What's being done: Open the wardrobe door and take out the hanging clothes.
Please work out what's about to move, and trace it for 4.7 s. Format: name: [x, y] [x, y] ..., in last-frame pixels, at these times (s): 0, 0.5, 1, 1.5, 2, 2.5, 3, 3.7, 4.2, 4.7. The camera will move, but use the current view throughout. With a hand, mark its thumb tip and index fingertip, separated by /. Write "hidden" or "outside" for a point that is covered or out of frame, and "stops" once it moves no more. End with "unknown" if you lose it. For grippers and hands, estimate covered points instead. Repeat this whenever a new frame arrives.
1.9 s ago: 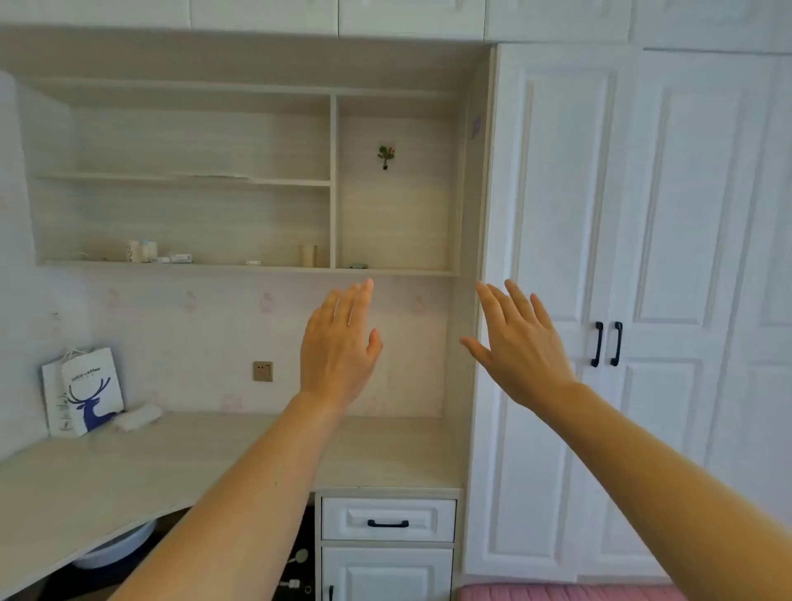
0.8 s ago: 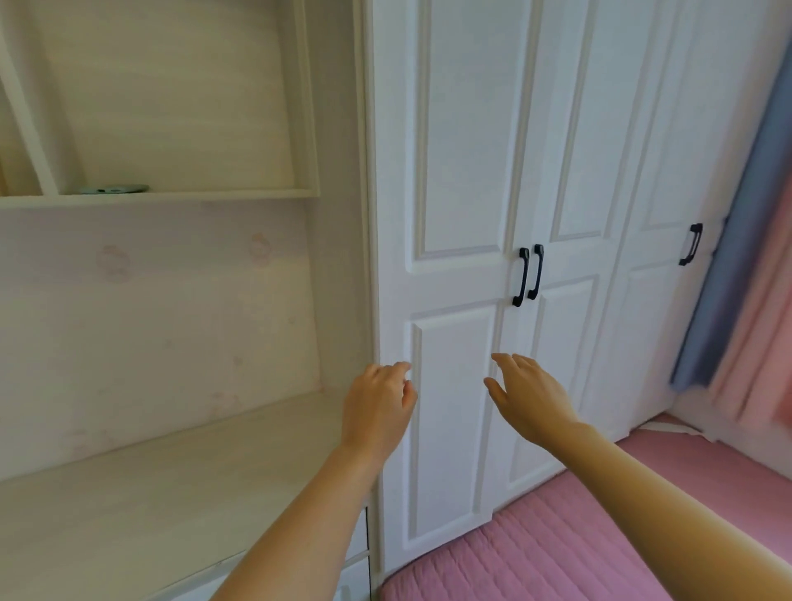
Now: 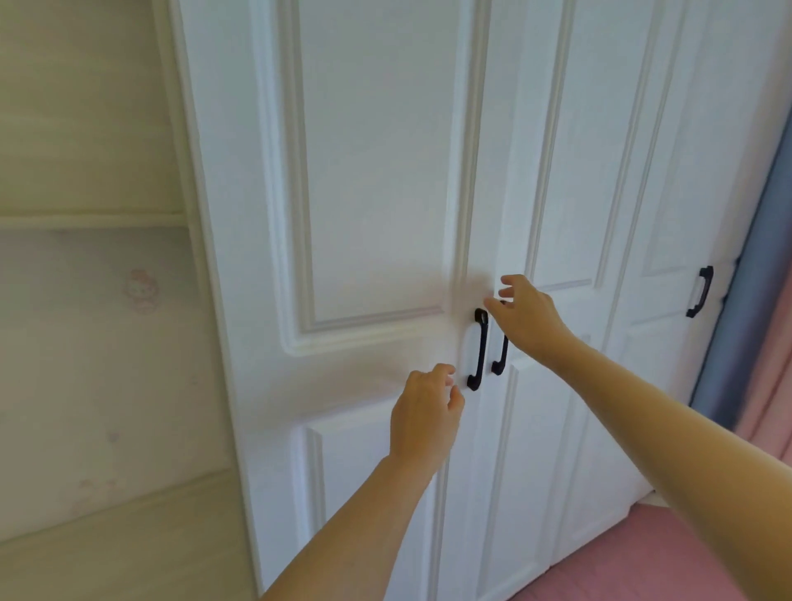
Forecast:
white wardrobe door with black handle: [371, 353] [383, 353] [381, 358] [399, 391] [395, 465] [323, 579] [254, 566] [220, 519] [206, 493] [85, 336]
left hand: [454, 382]/[454, 362] [486, 360]/[480, 345] [494, 361]/[491, 363] [530, 413]/[531, 421] [551, 543]/[557, 551] outside unknown
right hand: [487, 295]/[503, 275] [489, 275]/[485, 263] [505, 270]/[506, 245] [559, 299]/[553, 276] [626, 367]/[638, 330] outside/[472, 578] unknown

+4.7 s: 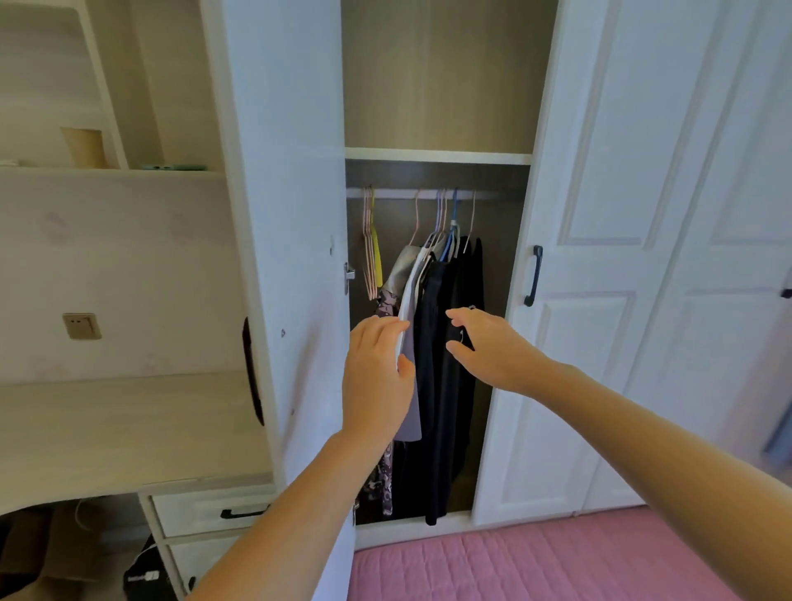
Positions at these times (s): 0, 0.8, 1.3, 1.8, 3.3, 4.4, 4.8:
camouflage jacket and white shirt on hangers: [396, 310] [396, 310] [396, 310] [435, 302] [438, 304] [449, 514] outside
left hand: [400, 350]/[406, 320] [405, 279]/[406, 262] [403, 283]/[399, 268] [428, 272]/[421, 267] [425, 265]/[428, 254] [481, 351]/[470, 342] [454, 406]/[474, 413]
right hand: [447, 341]/[446, 309] [429, 280]/[432, 266] [416, 278]/[414, 270] [459, 281]/[462, 261] [449, 260]/[448, 253] [501, 363]/[486, 365] [483, 466]/[466, 463]

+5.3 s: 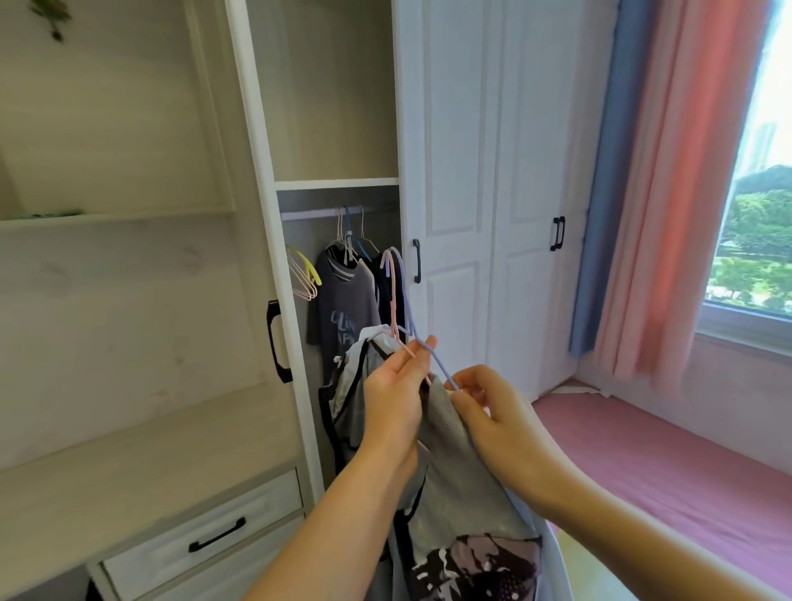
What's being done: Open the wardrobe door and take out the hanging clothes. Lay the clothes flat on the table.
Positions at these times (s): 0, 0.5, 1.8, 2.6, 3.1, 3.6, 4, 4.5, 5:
camouflage jacket and white shirt on hangers: [445, 508] outside outside outside outside outside outside outside outside
left hand: [428, 347]/[438, 338] [449, 414]/[483, 433] outside unknown
right hand: [453, 385]/[443, 386] [520, 516]/[512, 482] outside outside outside outside outside outside outside

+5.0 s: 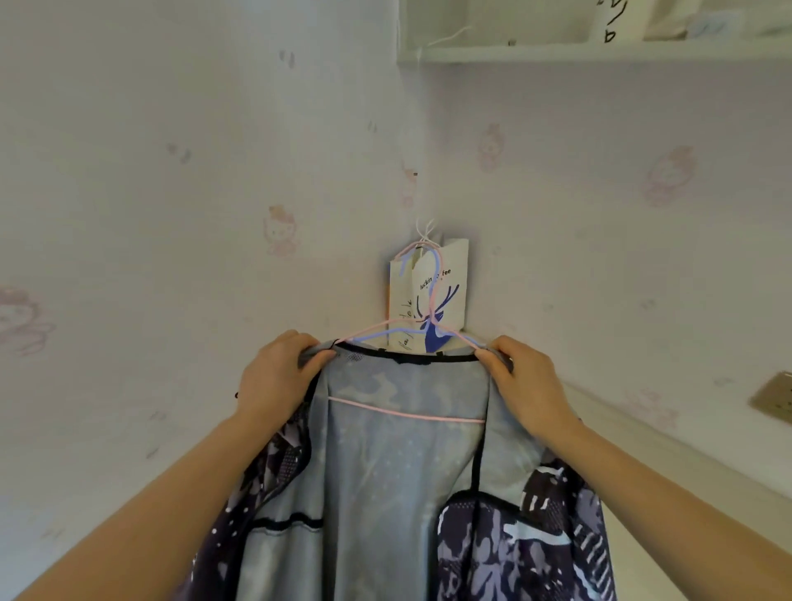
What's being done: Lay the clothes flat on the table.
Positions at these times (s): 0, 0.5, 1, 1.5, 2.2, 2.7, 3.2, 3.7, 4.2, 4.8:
camouflage jacket and white shirt on hangers: [402, 483] [398, 498] [386, 527] [390, 498] [385, 510] [383, 515] [385, 552] stops
left hand: [328, 348]/[321, 356] [343, 369]/[342, 376] [342, 435]/[327, 409] [369, 385]/[364, 376] [385, 409]/[365, 394] [381, 410]/[364, 393] [386, 466]/[377, 439] outside/[404, 572] outside unknown
right hand: [479, 349]/[484, 368] [442, 364]/[446, 374] [433, 383]/[437, 392] [435, 363]/[439, 372] [427, 399]/[434, 381] [427, 414]/[430, 391] [438, 465]/[453, 434] outside/[488, 584] outside unknown

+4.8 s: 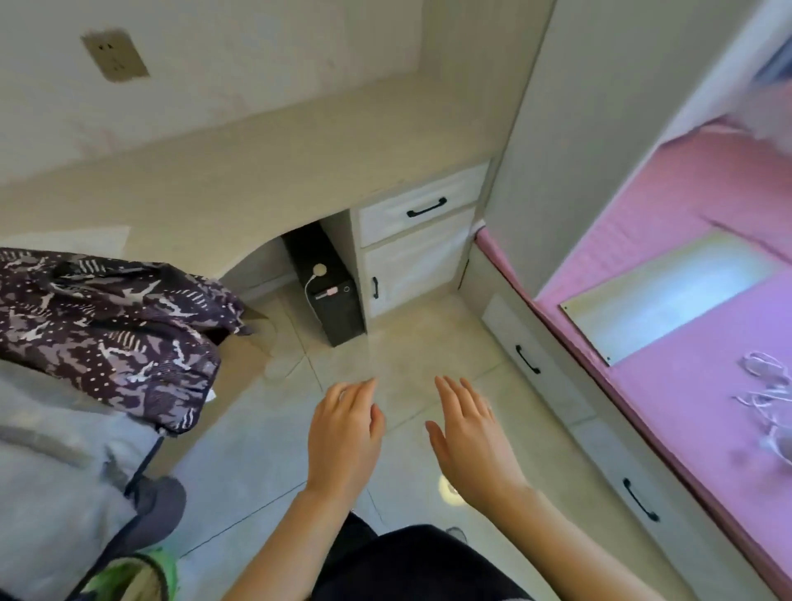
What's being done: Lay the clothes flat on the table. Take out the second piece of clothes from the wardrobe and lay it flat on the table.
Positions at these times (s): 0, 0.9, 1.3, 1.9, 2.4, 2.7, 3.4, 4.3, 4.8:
left hand: [378, 409]/[376, 382] [652, 348]/[657, 331] [701, 263]/[702, 238] [714, 174]/[707, 147] [734, 36]/[721, 16] outside outside outside outside
right hand: [425, 423]/[440, 379] [710, 375]/[725, 349] [731, 277]/[743, 257] [755, 172]/[755, 148] [779, 46]/[778, 19] outside outside outside outside

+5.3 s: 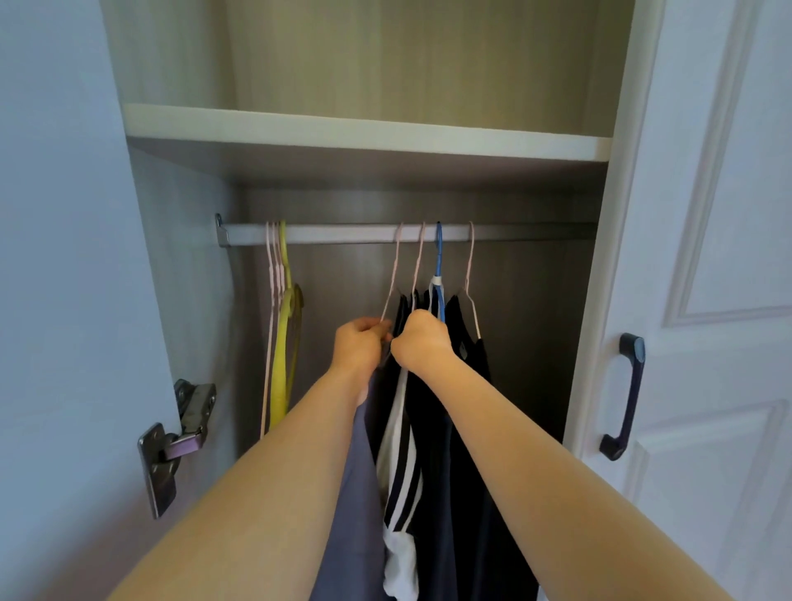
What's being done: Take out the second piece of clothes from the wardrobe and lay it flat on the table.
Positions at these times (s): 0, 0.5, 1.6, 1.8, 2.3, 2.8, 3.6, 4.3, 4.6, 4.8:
left hand: [381, 328]/[392, 325] [366, 305]/[376, 301] outside unknown
right hand: [398, 337]/[403, 341] [424, 316]/[412, 300] unknown

